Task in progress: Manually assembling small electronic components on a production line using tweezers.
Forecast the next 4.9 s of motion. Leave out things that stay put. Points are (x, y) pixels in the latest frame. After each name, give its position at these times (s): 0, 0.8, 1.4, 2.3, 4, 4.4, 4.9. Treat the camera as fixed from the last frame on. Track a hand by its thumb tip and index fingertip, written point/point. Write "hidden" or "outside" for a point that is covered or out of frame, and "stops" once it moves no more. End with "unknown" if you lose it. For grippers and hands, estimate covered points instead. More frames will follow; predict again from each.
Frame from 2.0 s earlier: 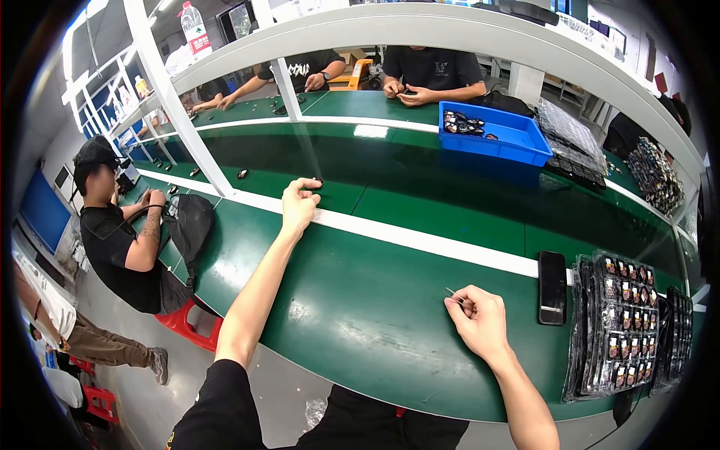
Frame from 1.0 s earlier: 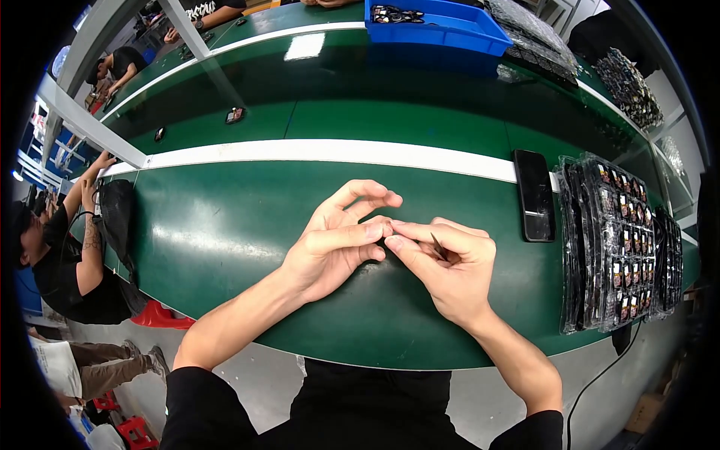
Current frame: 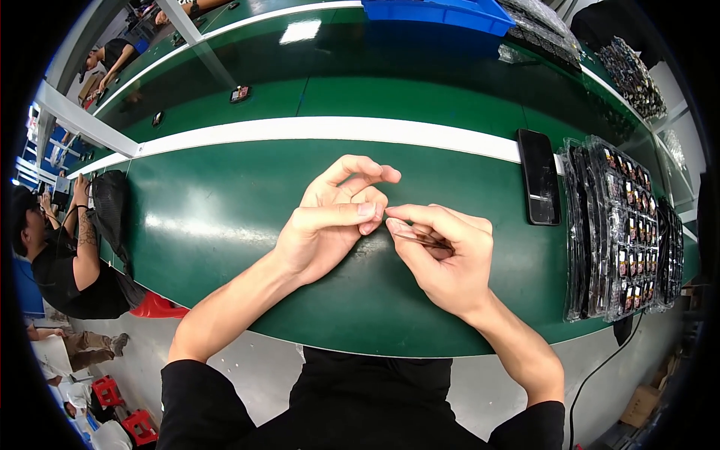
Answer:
metal tweezers: (425, 238) (435, 225) (440, 213) (443, 209) (447, 198) (444, 199) (441, 201)
left hand: (367, 212)/(375, 169) (372, 210)/(376, 180) (382, 240)/(391, 225) (384, 232)/(390, 225) (236, 345)/(239, 343) (237, 337)/(237, 342) (170, 275)/(178, 288)
right hand: (393, 225)/(390, 214) (397, 226)/(399, 219) (390, 233)/(411, 239) (392, 229)/(415, 234) (414, 199)/(431, 216) (412, 201)/(428, 219) (409, 201)/(425, 219)

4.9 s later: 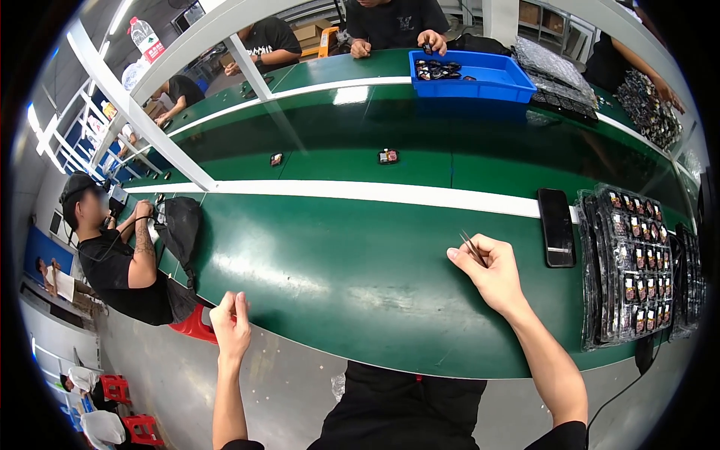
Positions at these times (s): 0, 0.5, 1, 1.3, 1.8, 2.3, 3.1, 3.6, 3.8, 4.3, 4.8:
metal tweezers: (475, 251) (475, 250) (484, 243) (457, 266) (446, 261) (479, 238) (476, 230) (461, 268) (452, 275) stops
open black smartwatch module: (388, 156) (395, 159) (428, 234) stops
open black smartwatch module: (276, 160) (276, 160) (276, 160) (282, 159) (291, 158) (431, 275) (419, 255) stops
left hand: (239, 293)/(243, 306) (402, 167)/(393, 138) (432, 254)/(444, 210) (320, 166)/(315, 138) (298, 161)/(294, 147) (434, 305)/(445, 283) (419, 287)/(427, 258) (408, 283)/(423, 258) stops
right hand: (450, 251)/(463, 266) (451, 251)/(463, 264) (461, 244)/(470, 256) (443, 269)/(446, 266) (437, 266)/(440, 251) (462, 235)/(460, 247) (473, 237)/(463, 232) (454, 266)/(452, 267) (447, 276)/(450, 278) (448, 275)/(450, 275) (445, 274)/(442, 261)

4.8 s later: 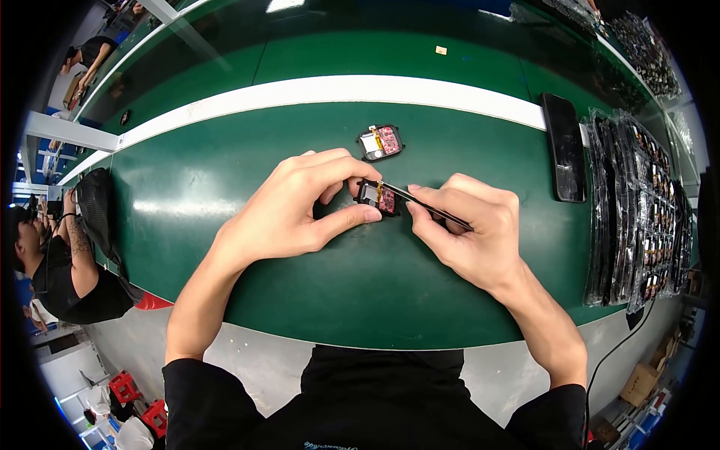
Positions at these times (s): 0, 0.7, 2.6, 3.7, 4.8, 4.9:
metal tweezers: (428, 207) (425, 207) (421, 214) (398, 196) (576, 213) (641, 197)
open black smartwatch module: (378, 198) (371, 204) (379, 211) (389, 215) hidden hidden
left hand: (367, 221)/(377, 183) (349, 225)/(375, 188) (351, 227)/(370, 197) (370, 237)/(385, 182) (352, 175)/(351, 120) (356, 174)/(356, 123)
right hand: (417, 206)/(411, 189) (419, 210)/(414, 201) (416, 217)/(412, 212) (392, 234)/(395, 187) (544, 230)/(588, 191) (615, 203)/(644, 178)

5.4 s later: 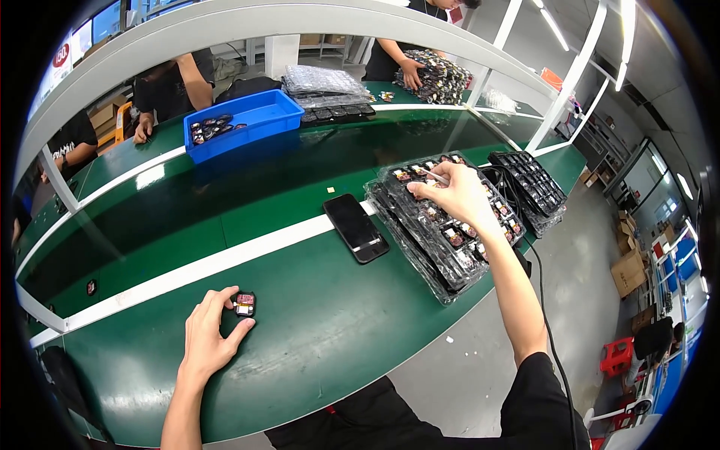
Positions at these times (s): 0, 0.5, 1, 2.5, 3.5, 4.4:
metal tweezers: (438, 178) (278, 269) (271, 288) (277, 309) stops
open black smartwatch module: (244, 304) (244, 304) (252, 320) (240, 324) (239, 321) (238, 327)
left hand: (248, 323)/(233, 292) (249, 325)/(242, 304) (257, 344)/(241, 325) (257, 345)/(243, 318) (253, 344)/(241, 314) (248, 352)/(244, 319)
right hand: (413, 190)/(435, 181) (281, 271)/(283, 274) (272, 293)/(270, 291) (274, 311)/(271, 309) (271, 316)/(262, 308) (269, 316)/(265, 314)

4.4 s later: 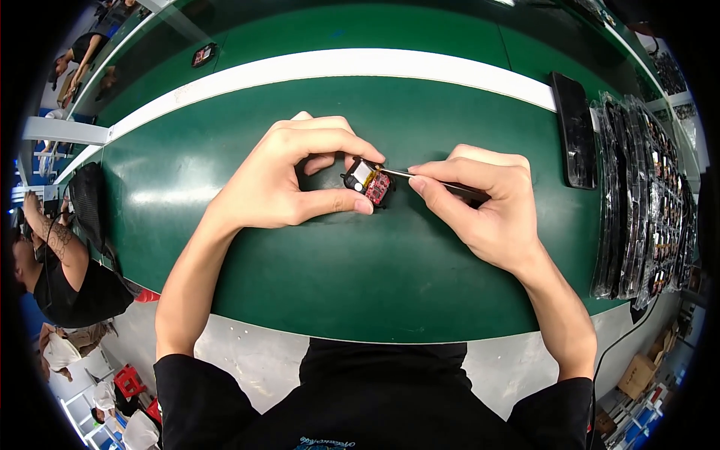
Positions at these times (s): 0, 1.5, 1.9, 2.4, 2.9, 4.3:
metal tweezers: (434, 182) (432, 189) (431, 194) (432, 174) (378, 189) (671, 209)
open black smartwatch module: (368, 181) (368, 184) (367, 187) (374, 183) (362, 193) (660, 198)
open black smartwatch module: (204, 54) (204, 54) (204, 54) (204, 54) (204, 54) (296, 24)
left hand: (356, 216)/(378, 164) (362, 210)/(375, 172) (361, 215)/(373, 175) (370, 213)/(382, 163) (335, 209)/(367, 150) (305, 32)/(301, 11)
right hand: (423, 181)/(418, 174) (421, 188)/(418, 184) (420, 194)/(416, 188) (423, 174)/(421, 160) (371, 220)/(381, 170) (654, 201)/(664, 207)

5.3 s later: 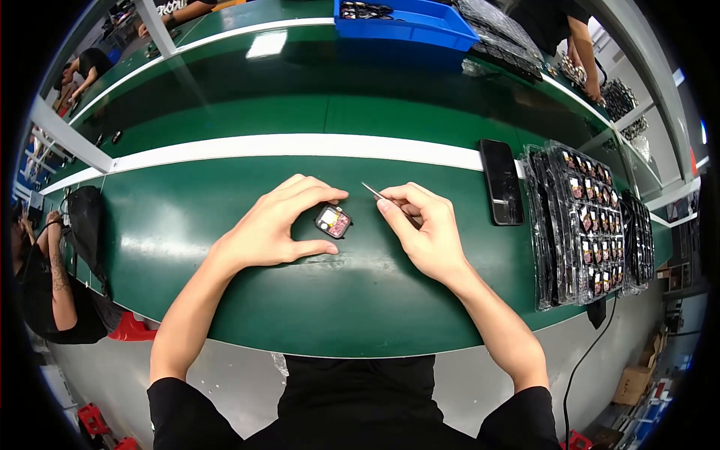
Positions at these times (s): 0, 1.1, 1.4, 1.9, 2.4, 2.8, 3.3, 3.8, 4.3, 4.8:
metal tweezers: (385, 199) (394, 228) (385, 230) (385, 230) (375, 225) (383, 230) stops
open black smartwatch module: (333, 222) (351, 224) (347, 221) (347, 219) (349, 219) (342, 225) stops
left hand: (332, 250)/(345, 199) (342, 252)/(347, 214) (340, 251)/(347, 212) (341, 250)/(346, 211) (340, 247)/(344, 210) (331, 255)/(344, 215) stops
right hand: (382, 206)/(381, 200) (384, 228)/(381, 224) (376, 230)/(375, 226) (376, 230)/(374, 222) (377, 229)/(373, 214) (376, 230)/(373, 221) (376, 233)/(373, 229) stops

